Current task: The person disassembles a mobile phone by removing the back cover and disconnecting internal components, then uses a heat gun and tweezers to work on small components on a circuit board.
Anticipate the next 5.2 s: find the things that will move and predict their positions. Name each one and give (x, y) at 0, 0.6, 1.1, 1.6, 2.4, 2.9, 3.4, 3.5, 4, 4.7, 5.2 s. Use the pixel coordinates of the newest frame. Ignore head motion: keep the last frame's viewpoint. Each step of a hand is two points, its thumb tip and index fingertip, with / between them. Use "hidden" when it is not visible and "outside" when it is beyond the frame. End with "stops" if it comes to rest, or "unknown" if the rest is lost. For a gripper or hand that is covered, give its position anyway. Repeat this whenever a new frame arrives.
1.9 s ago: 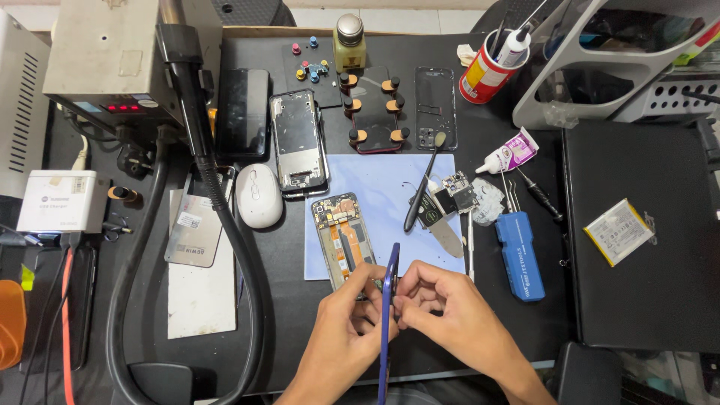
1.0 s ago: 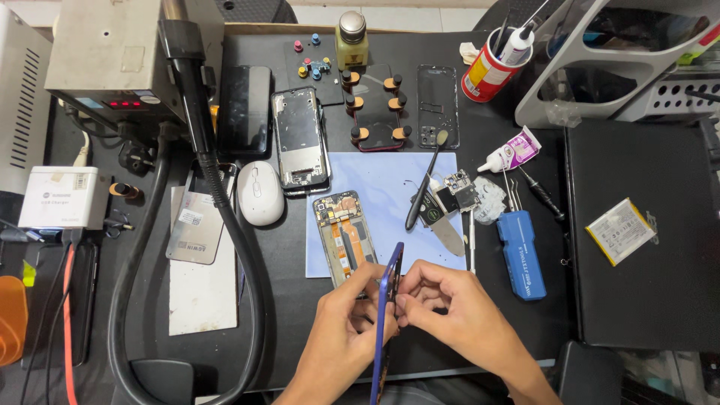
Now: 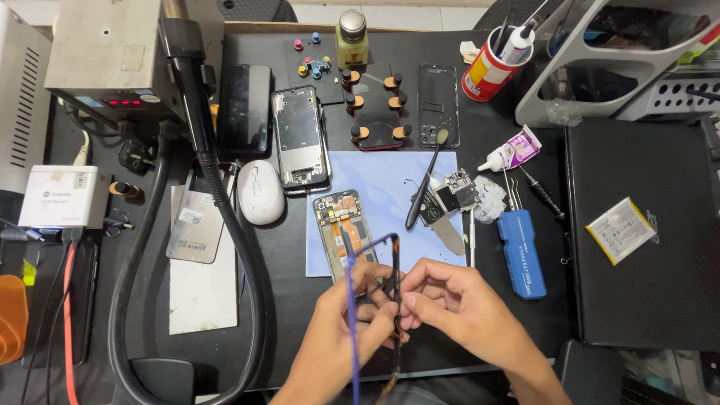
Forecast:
purple phone frame: (375, 326) (373, 321) (387, 326) (396, 328) (399, 333) (395, 336) (411, 334) (410, 335) (405, 330) (380, 333) (379, 333)
orange flex cable with side button: hidden (391, 330) (388, 331) (388, 335) (387, 339) (392, 346) (393, 337) (392, 338) (389, 324) (397, 321) (396, 322)
left hand: (394, 307)/(394, 276) (391, 301)/(387, 272) (385, 298)/(387, 279) (384, 298)/(385, 241) (386, 304)/(388, 246) (384, 306)/(384, 251) (391, 308)/(394, 254) (393, 307)/(394, 253) (388, 300)/(390, 246) (397, 302)/(383, 246) (397, 303)/(381, 247)
right hand: (409, 303)/(404, 303) (403, 321)/(396, 303) (402, 332)/(395, 311) (408, 338)/(393, 316) (412, 337)/(398, 326) (404, 333)/(395, 325) (404, 330)/(402, 321) (402, 329)/(399, 317) (403, 316)/(404, 307) (400, 312)/(412, 300) (398, 313)/(410, 301)

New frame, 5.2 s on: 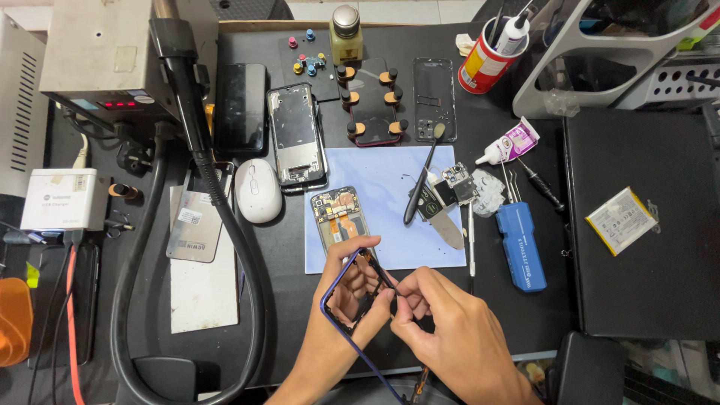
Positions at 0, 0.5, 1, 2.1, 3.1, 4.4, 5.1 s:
purple phone frame: (376, 326) (364, 321) (361, 317) (368, 310) (313, 256) (337, 318) (335, 319)
orange flex cable with side button: (393, 315) (384, 313) (374, 312) hidden hidden (383, 297) (376, 289)
left hand: (394, 296)/(376, 240) (385, 293)/(372, 241) (369, 281)/(348, 234) (372, 274)/(353, 242) (306, 231)/(286, 202) (380, 274)/(381, 278) (370, 268)/(379, 269)
right hand: (395, 306)/(406, 294) (394, 310)/(403, 293) (386, 306)/(397, 289) (401, 285)/(408, 274) (380, 298)/(389, 289) (397, 308)/(401, 292) (394, 281)/(393, 277)

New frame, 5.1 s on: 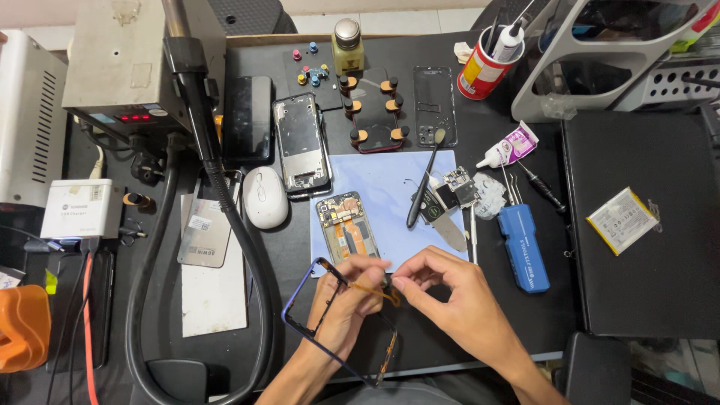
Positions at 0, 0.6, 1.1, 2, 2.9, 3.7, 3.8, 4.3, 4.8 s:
purple phone frame: (341, 322) (317, 307) (320, 308) (329, 314) (333, 315) (330, 313) (324, 308) (334, 306) (411, 303)
orange flex cable with side button: (380, 291) (395, 279) (395, 289) (394, 296) (401, 283) (402, 289) (409, 311) (374, 311) (450, 306)
left hand: (375, 271)/(383, 272) (337, 247)/(348, 256) (338, 242)/(351, 258) (370, 268)/(384, 265) (380, 274)/(382, 275) (346, 248)/(368, 254) (324, 244)/(357, 247) (331, 241)/(361, 243) (331, 267)/(373, 273)
right hand: (398, 284)/(397, 280) (396, 265)/(398, 256) (397, 285)/(404, 278) (406, 303)/(403, 321) (420, 262)/(400, 269) (406, 282)/(407, 280) (410, 292)/(411, 293) (379, 300)/(379, 300) (446, 300)/(446, 299)

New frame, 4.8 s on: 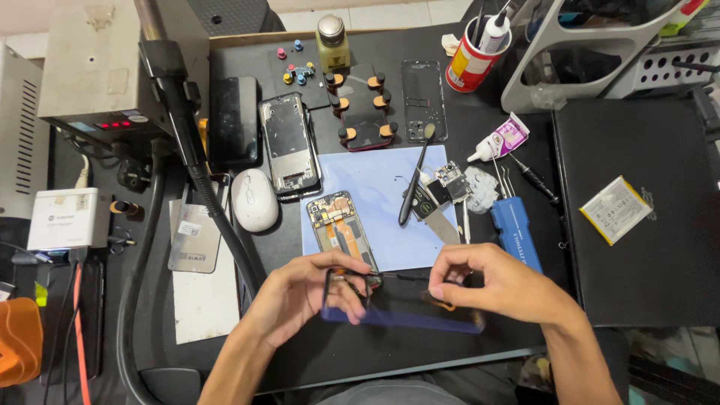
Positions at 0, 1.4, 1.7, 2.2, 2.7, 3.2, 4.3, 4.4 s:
purple phone frame: (403, 300) (403, 319) (404, 320) (404, 322) (404, 324) (406, 326) (404, 342) (404, 342)
orange flex cable with side button: (442, 301) (389, 288) (390, 290) (390, 292) (389, 294) (389, 297) (399, 325) (398, 325)
left hand: (320, 267)/(364, 271) (367, 287)/(379, 296) (367, 288)/(381, 298) (368, 291)/(382, 300) (368, 294)/(382, 300) (372, 296)/(382, 301) (374, 309)/(381, 318) (374, 309)/(381, 318)
right hand: (438, 295)/(438, 294) (404, 301)/(414, 291) (404, 304)/(414, 293) (404, 304)/(413, 295) (403, 305)/(414, 296) (402, 306)/(413, 292) (401, 319)/(405, 309) (401, 318)/(403, 307)

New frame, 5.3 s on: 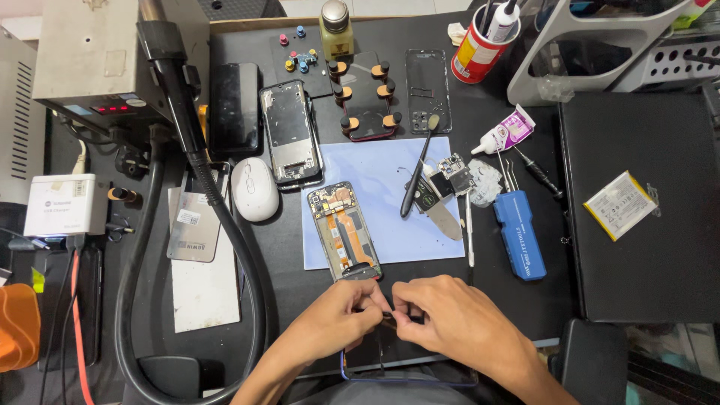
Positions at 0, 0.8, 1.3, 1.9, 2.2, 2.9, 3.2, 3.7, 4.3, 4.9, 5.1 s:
purple phone frame: (408, 348) (409, 337) (404, 341) (401, 319) (404, 319) (403, 323) (403, 330) (401, 337) (402, 338) (396, 333) (396, 331)
orange flex cable with side button: (391, 322) (407, 317) (403, 318) (395, 297) (396, 294) (394, 301) (393, 304) (397, 314) (396, 317) (397, 310) (398, 309)
left hand: (376, 317)/(383, 316) (368, 304)/(379, 310) (390, 312)/(380, 306) (381, 294)/(369, 292) (385, 294)/(371, 291) (387, 298)/(372, 294) (384, 302)/(370, 300) (385, 308)/(370, 306) (385, 309)/(370, 308) (379, 306)/(366, 307) (379, 307)/(368, 307)
right hand: (402, 321)/(408, 309) (421, 306)/(420, 297) (419, 310)/(420, 299) (403, 303)/(415, 293) (402, 299)/(410, 292) (397, 295)/(412, 296) (397, 299)/(401, 284) (401, 309)/(405, 301) (398, 316)/(405, 306) (405, 308)/(406, 295) (411, 309)/(408, 295)

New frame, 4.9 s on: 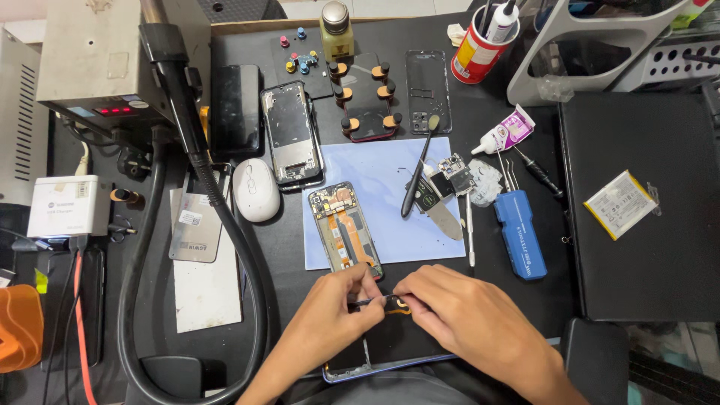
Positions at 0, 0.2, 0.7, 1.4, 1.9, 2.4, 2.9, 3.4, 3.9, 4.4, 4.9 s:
purple phone frame: (397, 331) (397, 329) (401, 320) (386, 262) (400, 274) (424, 295) (427, 296) (433, 301) (435, 301) (433, 298) (410, 277)
orange flex cable with side button: (398, 308) (399, 307) (400, 295) (367, 249) (381, 255) (401, 267) hidden hidden hidden (410, 272) (390, 255)
left hand: (379, 304)/(367, 305) (380, 306)/(369, 306) (382, 300)/(369, 288) (354, 258)/(347, 258) (370, 271)/(363, 270) (388, 287)/(383, 284) (390, 289)/(383, 287) (392, 292)/(387, 292) (393, 292)/(387, 292) (391, 289)/(385, 288) (370, 266)/(367, 262)
right hand: (406, 306)/(407, 293) (412, 308)/(409, 293) (417, 297)/(413, 281) (415, 257)/(425, 224) (387, 268)/(386, 243) (394, 274)/(395, 267) (397, 272)/(399, 268) (406, 271)/(405, 269) (410, 264)/(407, 267) (400, 280)/(400, 264) (429, 242)/(425, 206)

